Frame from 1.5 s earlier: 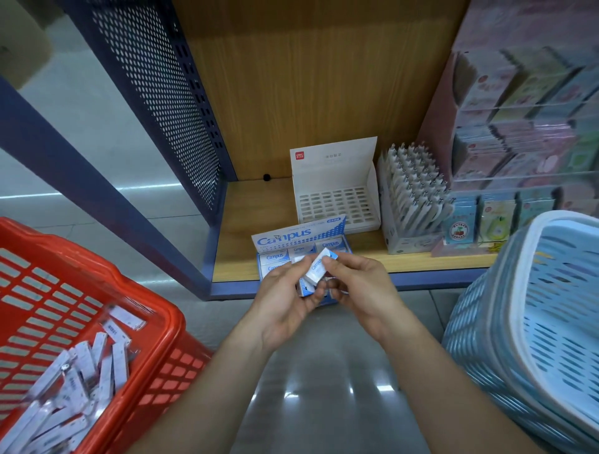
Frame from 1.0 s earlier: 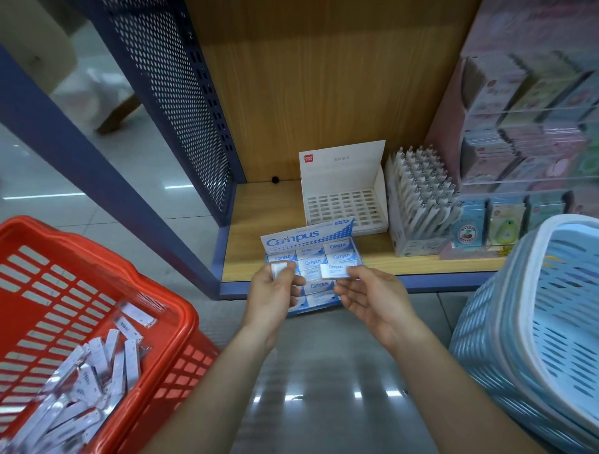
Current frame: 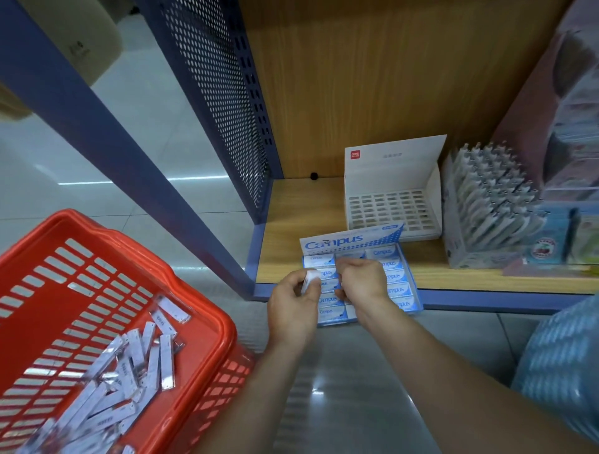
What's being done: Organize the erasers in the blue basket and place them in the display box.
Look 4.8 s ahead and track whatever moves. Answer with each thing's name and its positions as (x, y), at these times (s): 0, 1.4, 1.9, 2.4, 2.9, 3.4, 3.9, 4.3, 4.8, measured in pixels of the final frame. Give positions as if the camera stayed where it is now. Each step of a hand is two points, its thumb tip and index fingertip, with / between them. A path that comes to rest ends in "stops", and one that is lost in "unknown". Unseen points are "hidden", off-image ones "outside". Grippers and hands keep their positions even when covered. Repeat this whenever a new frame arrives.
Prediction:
blue and white eraser: (310, 280) (321, 276) (323, 274) hidden hidden hidden hidden hidden hidden
left hand: (316, 279)/(322, 274) (319, 282)/(317, 265) (308, 275)/(307, 263) (384, 255)/(407, 252) outside outside (592, 396)/outside outside outside
right hand: (341, 263)/(331, 266) (334, 287)/(331, 274) (352, 274)/(341, 249) (486, 246)/(454, 245) outside outside outside outside outside

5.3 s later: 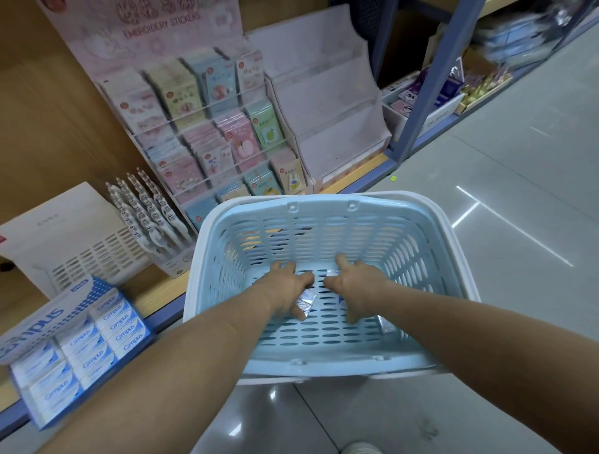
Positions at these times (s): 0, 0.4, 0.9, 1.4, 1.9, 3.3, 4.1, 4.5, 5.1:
bunch of blue and white erasers: (337, 290) (332, 296) (345, 303) (359, 310) (351, 297) (373, 261) (206, 233) outside (41, 373)
blue and white eraser: hidden hidden hidden hidden (316, 289) hidden (203, 248) outside (36, 390)
blue and white eraser: (306, 301) (303, 308) (310, 322) (320, 325) (308, 313) (325, 296) (159, 271) outside (34, 430)
left hand: (304, 317)/(307, 284) (301, 311)/(299, 295) (306, 324)/(313, 278) (315, 333)/(319, 299) (296, 322)/(302, 305) (324, 287)/(331, 263) (199, 229)/(210, 221) outside (18, 392)/(5, 409)
right hand: (349, 318)/(329, 282) (337, 310)/(329, 291) (341, 298)/(328, 292) (379, 315)/(366, 299) (340, 289)/(328, 289) (347, 254)/(355, 239) (200, 212)/(202, 199) outside (50, 369)/(58, 345)

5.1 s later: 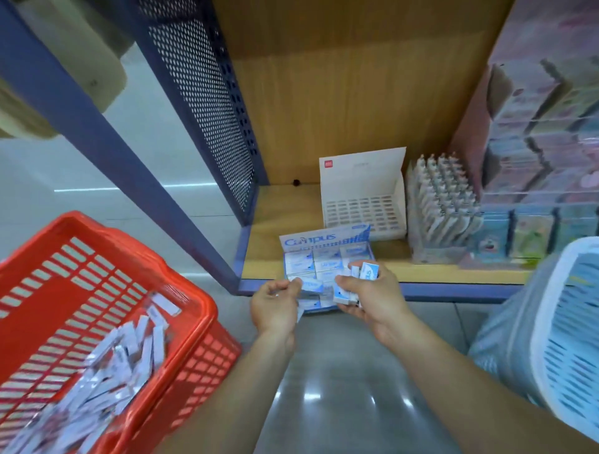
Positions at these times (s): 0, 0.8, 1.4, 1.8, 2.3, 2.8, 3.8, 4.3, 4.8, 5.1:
bunch of blue and white erasers: (354, 284) (344, 285) (337, 294) (348, 288) (354, 292) (338, 294) (350, 286) (338, 281) (323, 282) (354, 277)
blue and white eraser: (299, 312) (302, 300) (305, 291) (312, 289) (304, 293) stops
blue and white eraser: hidden hidden hidden hidden hidden hidden (322, 291) (306, 302) (302, 303) hidden
left hand: (300, 278)/(293, 285) (305, 281)/(300, 267) (302, 283)/(304, 266) (320, 292)/(313, 282) (304, 299)/(302, 280) (298, 296)/(297, 278) (314, 274)/(314, 274) (305, 309)/(302, 285) (312, 309)/(308, 287) (311, 310)/(322, 290)
right hand: (334, 279)/(349, 266) (327, 288)/(339, 265) (324, 295)/(328, 275) (325, 280)/(336, 265) (332, 286)/(346, 273) (318, 295)/(327, 272) (324, 293)/(331, 271) (320, 296)/(328, 274) (310, 294)/(317, 274) (333, 283)/(346, 263)

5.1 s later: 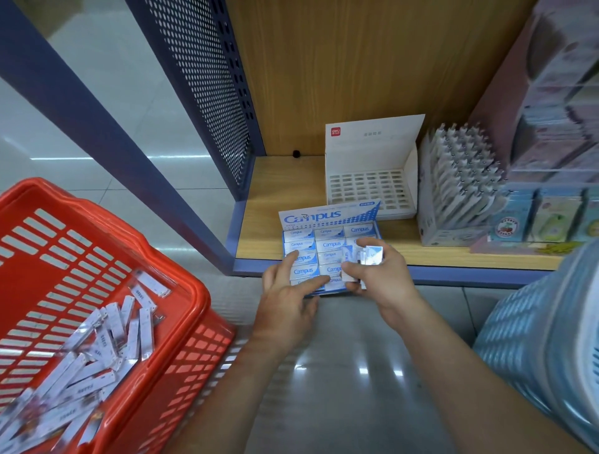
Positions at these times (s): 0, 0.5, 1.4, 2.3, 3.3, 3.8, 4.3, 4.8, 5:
bunch of blue and white erasers: (362, 260) (362, 263) (381, 258) (380, 263) (385, 250) (379, 258) hidden hidden hidden
blue and white eraser: hidden hidden hidden (360, 252) (340, 245) (332, 246) stops
blue and white eraser: hidden hidden hidden hidden (380, 239) (359, 256) (338, 255) stops
blue and white eraser: hidden hidden hidden hidden (392, 270) (395, 259) (372, 250) (368, 260) (358, 256)
left hand: (312, 295)/(325, 273) (319, 255)/(318, 245) (330, 239)/(331, 221) (350, 262)/(348, 253) (335, 251)/(332, 244) (333, 255)/(327, 236) (317, 255)/(320, 242) (333, 257)/(328, 243) (329, 250)/(333, 243)
right hand: (338, 266)/(353, 245) (328, 280)/(340, 248) (355, 261)/(366, 237) (352, 248)/(353, 246) (379, 242)/(383, 236) (368, 253)/(370, 250) (351, 249)/(355, 244) (364, 247)/(361, 234) (357, 250)/(364, 231)

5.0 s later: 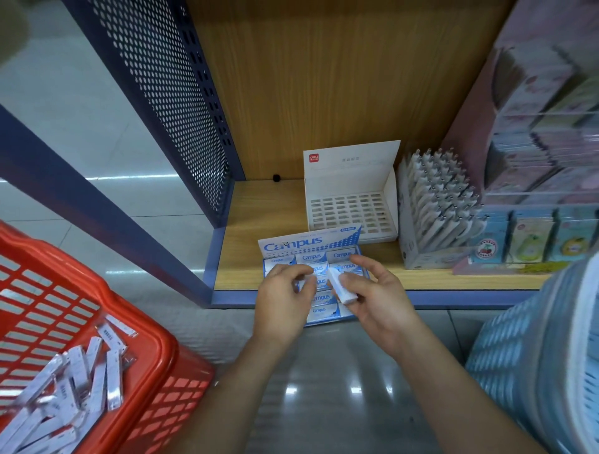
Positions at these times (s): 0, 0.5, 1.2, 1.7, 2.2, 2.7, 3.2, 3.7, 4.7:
blue Campus eraser display box: (314, 269) (314, 269) (314, 269) (314, 269) (314, 269) (314, 269) (314, 269) (300, 277) (268, 266)
white slotted display box: (351, 194) (351, 194) (351, 194) (351, 194) (351, 194) (351, 194) (351, 194) (351, 194) (348, 182)
blue and white eraser: (314, 270) (314, 270) (314, 270) (314, 270) (314, 270) (314, 270) (314, 270) (300, 272) hidden
blue and white eraser: (319, 281) (318, 282) (315, 283) (315, 283) (315, 283) (315, 283) (315, 283) (302, 285) hidden
blue and white eraser: (341, 285) (325, 284) (318, 305) (316, 299) (318, 297) (318, 297) (319, 297) (304, 298) hidden
left hand: (312, 278)/(315, 271) (312, 277)/(315, 273) (295, 291)/(297, 275) (307, 309)/(302, 289) (314, 302)/(306, 285) (313, 297)/(310, 287) (321, 319)/(310, 288) (293, 332)/(297, 321) (272, 302)/(274, 303)
right hand: (340, 279)/(346, 258) (334, 278)/(338, 275) (326, 301)/(328, 292) (324, 296)/(332, 288) (329, 303)/(333, 287) (329, 286)/(331, 290) (341, 294)/(332, 292) (359, 291)/(348, 279) (353, 249)/(342, 220)

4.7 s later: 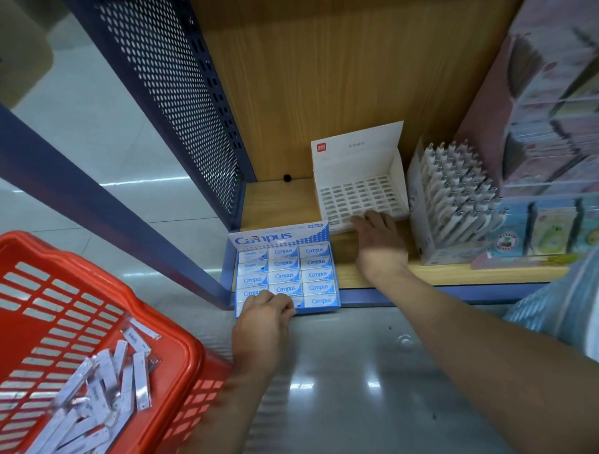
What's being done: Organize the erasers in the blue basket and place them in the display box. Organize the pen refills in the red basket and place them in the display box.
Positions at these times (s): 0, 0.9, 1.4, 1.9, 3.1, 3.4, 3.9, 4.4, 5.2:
blue Campus eraser display box: (284, 268) (271, 232) (274, 223) (271, 193) stops
white slotted display box: (359, 180) (379, 238) (379, 239) (370, 228) (367, 223) stops
red shopping basket: (94, 351) (94, 351) (94, 351) (94, 351) (94, 351) (94, 351) (94, 351) outside outside
left hand: (289, 303)/(291, 303) (281, 262)/(287, 258) (276, 261)/(284, 257) (266, 228)/(274, 223) (514, 322)/(527, 336) outside (520, 310)/(524, 295) (174, 412)/(156, 397) outside
right hand: (367, 247)/(354, 219) (378, 287)/(369, 262) (375, 291)/(369, 261) (380, 275)/(355, 253) (566, 340)/(554, 301) outside outside (201, 395)/(164, 329) (173, 395)/(121, 349)

